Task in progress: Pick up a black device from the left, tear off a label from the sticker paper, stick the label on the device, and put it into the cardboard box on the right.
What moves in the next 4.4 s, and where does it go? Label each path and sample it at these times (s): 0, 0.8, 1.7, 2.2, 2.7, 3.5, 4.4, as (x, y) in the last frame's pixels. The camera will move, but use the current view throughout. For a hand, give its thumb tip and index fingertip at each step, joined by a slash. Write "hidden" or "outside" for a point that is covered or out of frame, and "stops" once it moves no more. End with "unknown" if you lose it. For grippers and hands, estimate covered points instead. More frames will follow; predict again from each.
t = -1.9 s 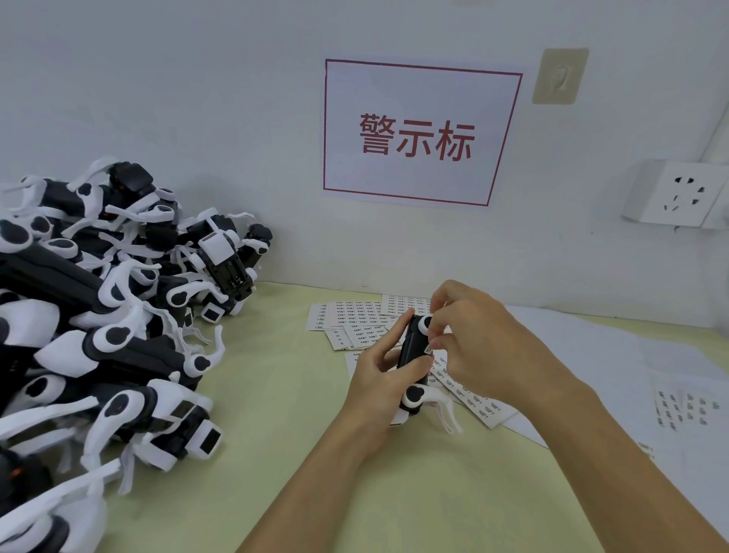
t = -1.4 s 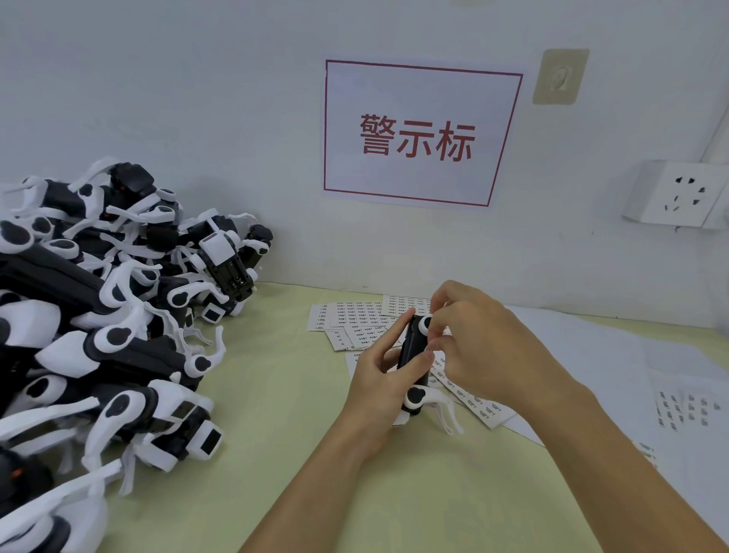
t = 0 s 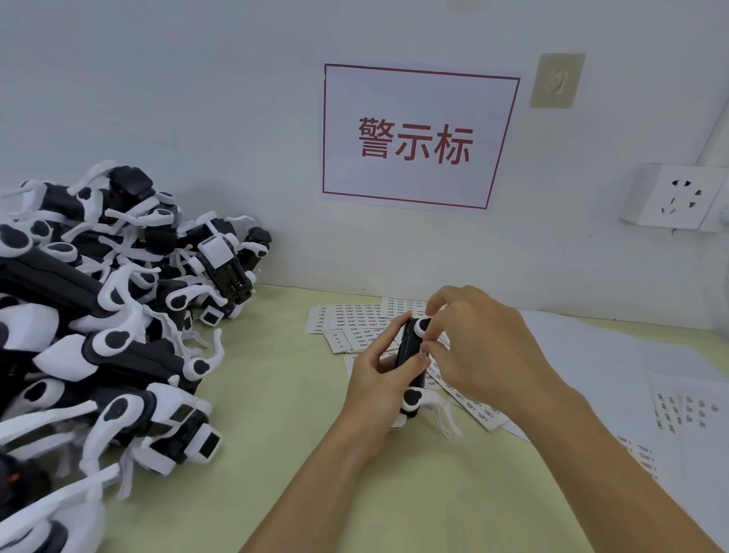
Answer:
black and white robot dog device: (411, 367) (408, 365) (406, 365) (406, 367) (406, 366) (408, 367) (450, 351)
small white label: hidden hidden (419, 347) hidden hidden (421, 349) (488, 348)
left hand: (431, 358)/(418, 313) (429, 356)/(415, 312) (430, 358)/(415, 311) (427, 357)/(415, 310) (425, 358)/(415, 311) (413, 357)/(420, 313) (426, 347)/(436, 339)
right hand: (426, 330)/(422, 337) (422, 330)/(421, 331) (429, 330)/(427, 337) (408, 338)/(417, 302) (417, 338)/(409, 321) (423, 324)/(414, 312) (523, 334)/(525, 358)

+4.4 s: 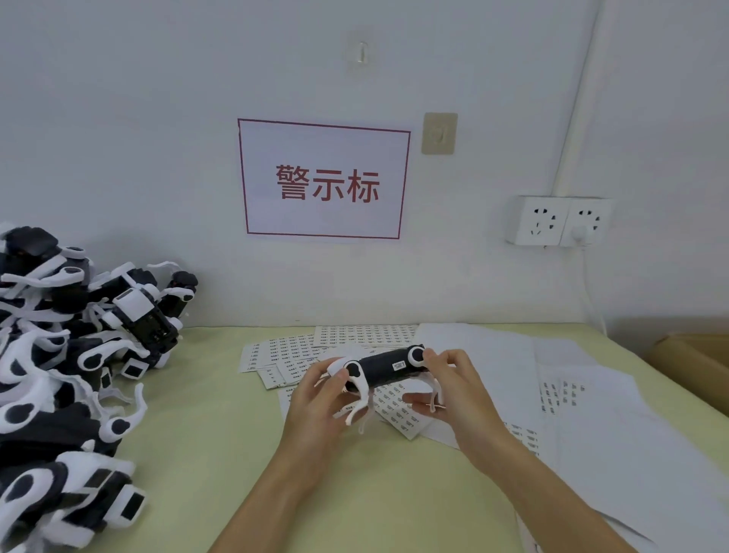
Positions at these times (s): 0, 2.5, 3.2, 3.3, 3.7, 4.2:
black and white robot dog device: (382, 369) outside hidden hidden hidden hidden
black and white robot dog device: (142, 318) (142, 318) (142, 318) (142, 318) (142, 318) (173, 318)

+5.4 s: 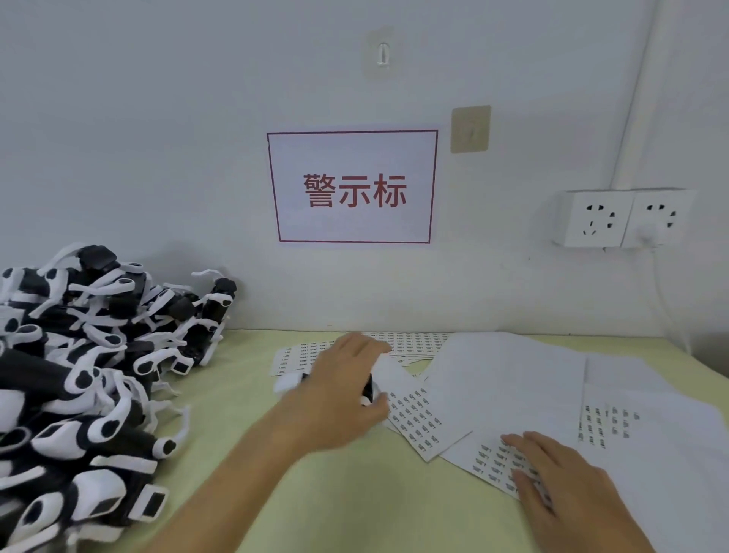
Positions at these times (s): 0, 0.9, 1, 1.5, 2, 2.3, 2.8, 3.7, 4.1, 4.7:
white sticker sheet: (412, 408) (369, 389) (370, 389) (407, 372) (418, 380) (411, 377) stops
left hand: (387, 388)/(395, 341) (437, 397)/(432, 424) (435, 395)/(435, 419) (457, 407)/(465, 398) (445, 402)/(448, 401) (445, 400)/(446, 408) (439, 402)/(438, 411) (440, 403)/(444, 411) (429, 407)/(440, 418) (437, 405)/(445, 408)
right hand: (508, 455)/(497, 411) (498, 443)/(492, 434) (467, 429)/(463, 446) (460, 400)/(451, 422) (447, 410)/(439, 419) (449, 414)/(457, 438) (442, 414)/(435, 433) (451, 414)/(439, 432) (449, 415)/(439, 435) (452, 412)/(448, 432)

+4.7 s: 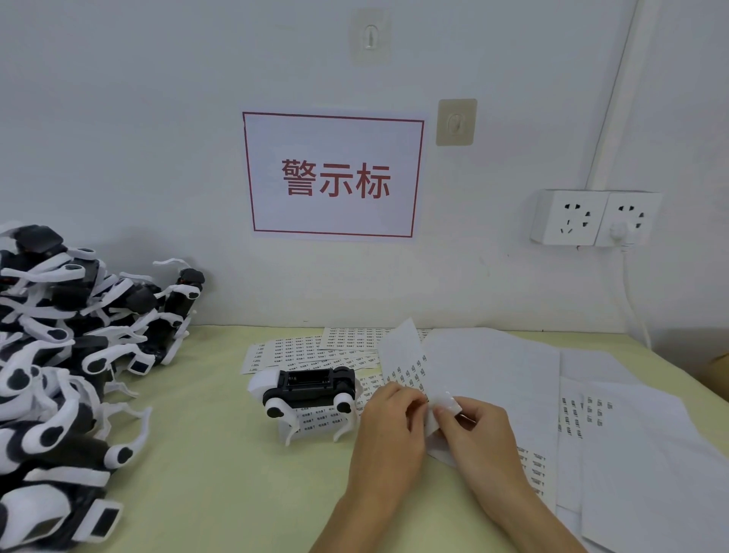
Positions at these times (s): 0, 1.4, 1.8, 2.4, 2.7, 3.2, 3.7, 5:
black and white robot dog device: (308, 388) (308, 388) (308, 388) (308, 388) (308, 388) (308, 388) (319, 386) (366, 395)
white sticker sheet: (409, 368) (408, 418) stops
small white label: hidden hidden (429, 389) (443, 401) (426, 397) (438, 394) (430, 398) (412, 365)
left hand: (422, 400)/(430, 404) (403, 387)/(411, 400) (412, 393)/(426, 386) (418, 395)/(428, 403) (420, 395)/(427, 404) (413, 357)/(432, 345) (305, 406)/(343, 362) (383, 384)/(373, 341)
right hand: (436, 408)/(433, 429) (420, 426)/(393, 391) (443, 411)/(426, 396) (439, 403)/(433, 397) (431, 400)/(427, 403) (442, 395)/(437, 402) (435, 402)/(428, 409) (414, 355)/(417, 364)

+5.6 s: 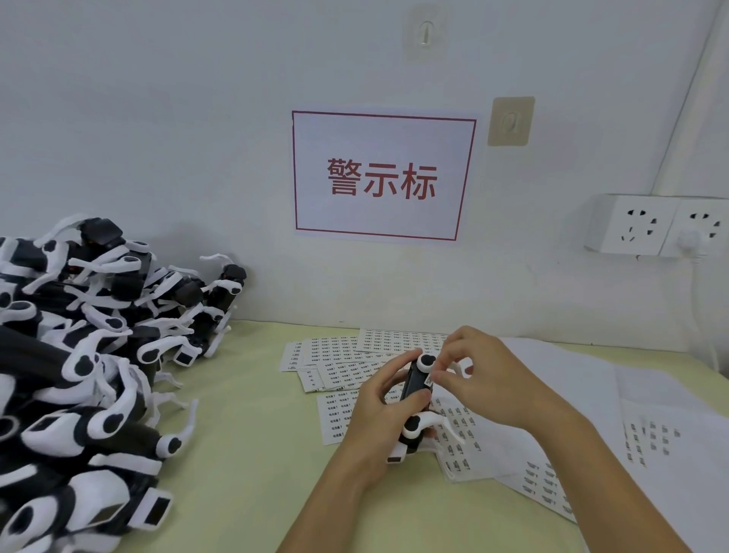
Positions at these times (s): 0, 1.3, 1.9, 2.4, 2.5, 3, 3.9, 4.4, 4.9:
left hand: (431, 397)/(427, 350) (431, 393)/(426, 349) (430, 382)/(425, 348) (427, 382)/(422, 349) (426, 382)/(423, 349) (428, 381)/(424, 349) (424, 394)/(420, 347) (422, 390)/(418, 346) (417, 373)/(407, 343)

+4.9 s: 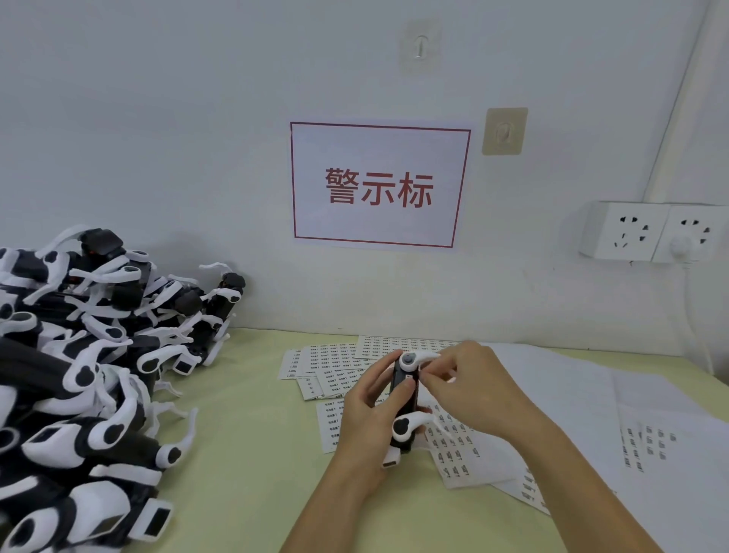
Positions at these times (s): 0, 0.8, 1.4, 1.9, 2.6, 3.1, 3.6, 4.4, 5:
black and white robot dog device: (403, 405) (413, 393) (401, 364) (461, 397) outside outside outside hidden hidden
small white label: (420, 380) (423, 373) (419, 357) (486, 399) outside outside hidden hidden hidden
left hand: (416, 381)/(406, 351) (401, 371)/(407, 349) (373, 352)/(370, 358) (428, 368)/(439, 374) (576, 470)/(601, 457) outside outside (702, 462)/(726, 455) (334, 413)/(326, 384)
right hand: (427, 375)/(430, 399) (431, 335)/(410, 333) (442, 340)/(432, 324) (492, 389)/(487, 392) outside outside outside outside (444, 414)/(431, 385)

